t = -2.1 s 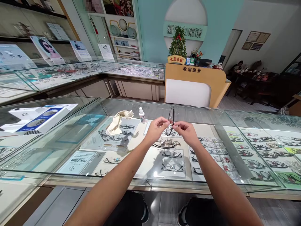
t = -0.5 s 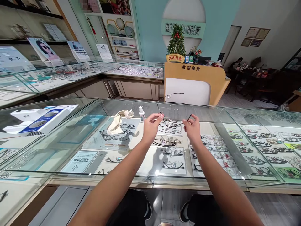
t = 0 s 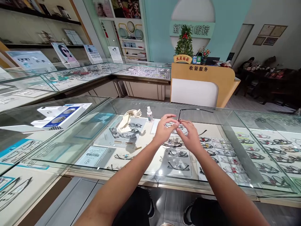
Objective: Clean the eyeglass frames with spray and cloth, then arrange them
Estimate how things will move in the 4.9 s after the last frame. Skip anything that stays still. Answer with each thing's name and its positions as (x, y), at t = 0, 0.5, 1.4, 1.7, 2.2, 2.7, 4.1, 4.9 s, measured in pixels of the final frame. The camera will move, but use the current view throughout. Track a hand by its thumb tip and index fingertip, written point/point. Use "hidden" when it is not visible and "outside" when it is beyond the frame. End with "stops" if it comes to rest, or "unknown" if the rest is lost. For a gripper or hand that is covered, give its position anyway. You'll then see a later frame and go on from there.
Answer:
black thin-framed eyeglasses: (180, 122) (185, 123) (187, 120) (183, 122) (180, 124) (190, 118) (195, 116) (195, 116)
small white spray bottle: (150, 114) (150, 114) (162, 119) (167, 122) (169, 124) (176, 127) (150, 114) (150, 114)
cream cleaning cloth: (128, 119) (128, 119) (128, 119) (128, 119) (128, 119) (128, 119) (128, 119) (122, 115)
left hand: (179, 123)/(178, 124) (155, 112)/(149, 105) (158, 106)/(164, 122) (168, 112)/(169, 126) (172, 117)/(172, 128) (181, 126)/(175, 134) (142, 111)/(139, 108) (129, 108)/(127, 111)
right hand: (177, 128)/(176, 123) (183, 124)/(180, 124) (186, 122)/(182, 126) (183, 124)/(180, 130) (181, 125)/(177, 131) (190, 119)/(186, 123) (194, 117)/(193, 122) (193, 118)/(191, 122)

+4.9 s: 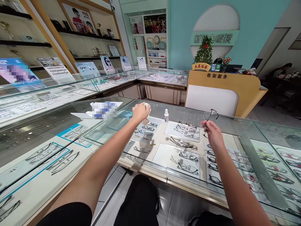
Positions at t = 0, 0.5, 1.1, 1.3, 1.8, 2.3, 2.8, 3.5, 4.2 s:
black thin-framed eyeglasses: (208, 121) (212, 121) (209, 120) (206, 121) (203, 122) (203, 122) (195, 125) stops
cream cleaning cloth: (147, 113) (168, 108) (198, 117) (197, 115) (192, 116) (191, 117) (192, 120) (193, 120) (202, 118)
left hand: (151, 108)/(149, 110) (167, 94)/(166, 97) (198, 117)/(193, 115) (194, 116)/(191, 118) (194, 117)/(189, 116) (193, 117)/(191, 121) (194, 119)/(188, 120) (195, 119)/(189, 124) (197, 120)/(193, 125)
right hand: (207, 122)/(204, 125) (209, 121)/(206, 124) (208, 121)/(205, 124) (206, 122)/(203, 125) (204, 123)/(201, 127) (203, 124)/(200, 128) (196, 128)/(193, 134) stops

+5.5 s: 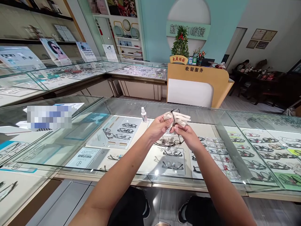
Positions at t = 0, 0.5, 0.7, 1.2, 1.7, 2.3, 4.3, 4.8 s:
black thin-framed eyeglasses: (174, 124) (171, 126) (173, 127) (171, 127) (172, 125) (174, 125) (179, 134) (177, 119)
cream cleaning cloth: (177, 119) (174, 122) (176, 120) (175, 123) (174, 120) (175, 121) (179, 147) (176, 130)
left hand: (175, 119)/(173, 122) (171, 115)/(173, 125) (171, 115)/(174, 125) (171, 115)/(173, 126) (175, 119)/(173, 121) (174, 119)/(174, 122) (175, 141)/(175, 142) (177, 127)/(177, 127)
right hand: (174, 127)/(172, 133) (171, 130)/(169, 132) (174, 128)/(172, 133) (171, 130)/(171, 133) (172, 128)/(171, 130) (172, 130)/(173, 131) (185, 138)/(185, 140) (180, 121)/(178, 122)

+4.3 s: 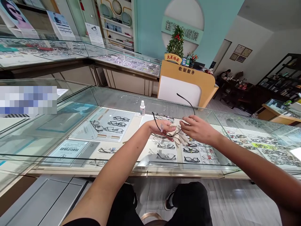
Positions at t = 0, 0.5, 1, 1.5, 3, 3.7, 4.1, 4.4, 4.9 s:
black thin-framed eyeglasses: (180, 126) (178, 114) (181, 115) (180, 118) (179, 116) (179, 116) (182, 115) (177, 119) (176, 123)
cream cleaning cloth: (180, 136) (177, 123) (178, 120) (177, 126) (178, 122) (177, 122) (169, 114) (173, 113) (176, 116)
left hand: (177, 131)/(176, 132) (179, 119)/(177, 120) (177, 114)/(177, 119) (177, 116)/(178, 123) (181, 122)/(180, 120) (180, 121)/(178, 121) (170, 109)/(169, 112) (172, 109)/(173, 112) (178, 119)/(174, 119)
right hand: (185, 129)/(184, 131) (180, 115)/(178, 116) (181, 114)/(177, 116) (181, 113)/(177, 115) (180, 115)/(176, 117) (181, 115)/(180, 118) (184, 114)/(183, 117) (178, 118)/(176, 121) (177, 120)/(177, 125)

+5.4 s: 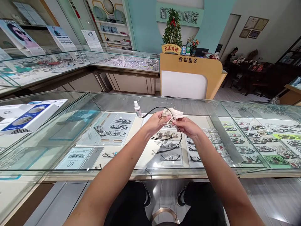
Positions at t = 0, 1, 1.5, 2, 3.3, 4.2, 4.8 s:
black thin-framed eyeglasses: (173, 124) (171, 125) (172, 125) (174, 120) (171, 103) (176, 111) (176, 111)
cream cleaning cloth: (173, 114) (172, 116) (170, 114) (168, 115) (174, 115) (176, 122) (174, 121)
left hand: (173, 118)/(172, 118) (173, 118)/(171, 120) (170, 118)/(168, 118) (165, 105)/(168, 114) (169, 115)/(172, 115) (175, 115)/(175, 121) (176, 118)/(173, 122)
right hand: (172, 122)/(173, 124) (170, 123)/(171, 125) (172, 120)/(172, 125) (175, 118)/(174, 121) (178, 105)/(181, 108) (175, 112)/(173, 115) (175, 113)/(172, 114)

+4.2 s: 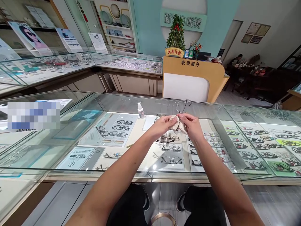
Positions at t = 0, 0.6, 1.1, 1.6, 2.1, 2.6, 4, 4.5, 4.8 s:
black thin-framed eyeglasses: (180, 114) (180, 113) (181, 114) (180, 114) (181, 112) (183, 113) (193, 106) (193, 105) (190, 106)
cream cleaning cloth: (179, 125) (178, 123) (177, 123) (176, 124) (177, 123) (176, 120) (128, 115) stops
left hand: (179, 117)/(179, 123) (180, 121)/(176, 125) (179, 117)/(182, 117) (180, 120)/(180, 120) (181, 124)/(180, 122) (176, 116)/(178, 118) (121, 105)/(108, 101) (173, 113)/(170, 110) (171, 111)/(169, 112)
right hand: (179, 115)/(176, 117) (179, 115)/(176, 116) (179, 115)/(176, 118) (179, 115)/(179, 117) (181, 114)/(180, 115) (185, 112)/(184, 115) (195, 108)/(194, 110) (195, 107)/(193, 110) (192, 108)/(190, 110)

